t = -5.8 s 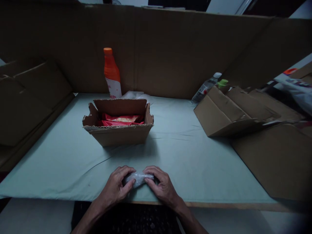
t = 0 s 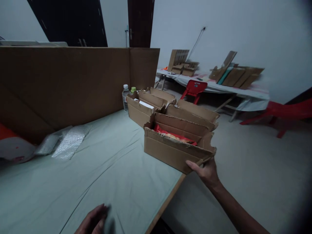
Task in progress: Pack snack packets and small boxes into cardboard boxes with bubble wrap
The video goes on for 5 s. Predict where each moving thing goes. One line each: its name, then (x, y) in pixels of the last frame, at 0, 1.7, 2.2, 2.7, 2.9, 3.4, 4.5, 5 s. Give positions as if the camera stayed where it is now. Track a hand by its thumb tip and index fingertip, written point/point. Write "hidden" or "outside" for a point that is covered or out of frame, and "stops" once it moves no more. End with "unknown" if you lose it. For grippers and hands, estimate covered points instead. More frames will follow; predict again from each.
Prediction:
cardboard box with red snack packets: (177, 144) (160, 137) stops
cardboard box with white snack packets: hidden hidden outside outside outside (46, 206) (14, 204) outside
folded bubble wrap sheet: hidden hidden outside outside outside (39, 212) outside (84, 178)

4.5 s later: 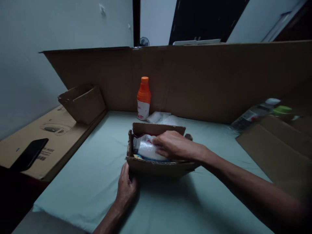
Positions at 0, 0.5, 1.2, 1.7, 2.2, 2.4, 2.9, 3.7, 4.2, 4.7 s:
folded bubble wrap sheet: (151, 150) (224, 187) (173, 219) outside outside outside outside outside (234, 148) (156, 156)
left hand: (135, 174)/(133, 162) (132, 185)/(124, 172) (160, 208)/(148, 193) (169, 231)/(159, 197) outside/(163, 218) outside/(165, 219) outside (183, 224)/(185, 218) (151, 217)/(156, 212) (149, 217)/(155, 215)
right hand: (157, 148)/(160, 150) (229, 186)/(228, 189) outside/(183, 203) (193, 233)/(176, 219) (210, 207)/(209, 189) outside outside outside (229, 159)/(234, 144) (162, 153)/(160, 152)

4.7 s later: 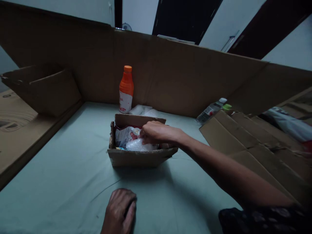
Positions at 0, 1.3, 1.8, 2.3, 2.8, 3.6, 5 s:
cardboard box with white snack packets: (140, 144) (193, 152) (216, 139) (220, 133) stops
cardboard box with red and white snack packets: (45, 91) (45, 91) (45, 91) (45, 91) (45, 91) (88, 133) (149, 166)
folded bubble wrap sheet: (140, 144) (182, 149) hidden hidden hidden hidden hidden
clear bubble wrap piece: hidden hidden hidden hidden hidden (100, 125) (157, 174)
left hand: (133, 201)/(138, 198) (166, 157)/(161, 147) (191, 143)/(188, 136) (188, 171)/(194, 164) (92, 124)/(94, 120) (78, 146)/(83, 146) unknown
right hand: (145, 142)/(144, 142) (207, 180)/(207, 169) (212, 170)/(215, 159) (207, 173)/(201, 166) (158, 169)/(153, 158) (155, 165)/(151, 158) (174, 190)/(170, 179)

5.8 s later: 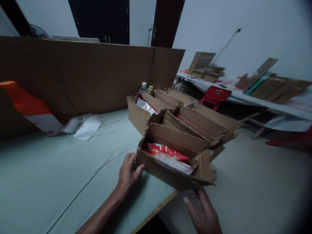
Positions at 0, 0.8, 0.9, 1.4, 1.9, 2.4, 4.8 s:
cardboard box with red and white snack packets: (173, 159) (171, 142) stops
clear bubble wrap piece: (175, 164) (176, 147) (176, 147) (178, 121) (146, 179) (140, 159) hidden
left hand: (142, 165)/(139, 154) (159, 184)/(162, 176) (161, 192)/(165, 183) (143, 188)/(146, 175) (154, 179)/(151, 174) (150, 158)/(140, 150) unknown
right hand: (186, 195)/(187, 184) (213, 155)/(205, 147) (192, 142)/(184, 137) (181, 126)/(178, 124) (194, 132)/(190, 130) (196, 138)/(188, 137) unknown

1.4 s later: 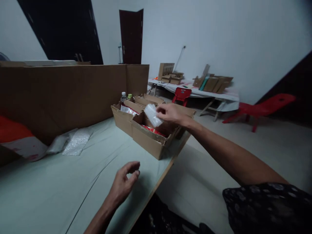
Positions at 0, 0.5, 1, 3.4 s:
clear bubble wrap piece: (153, 115) (140, 163) (132, 152) hidden
left hand: (139, 170)/(139, 162) (145, 159)/(143, 159) (140, 147)/(131, 146) unknown
right hand: (156, 118)/(154, 118) (166, 121)/(164, 121) (170, 126)/(165, 127) unknown

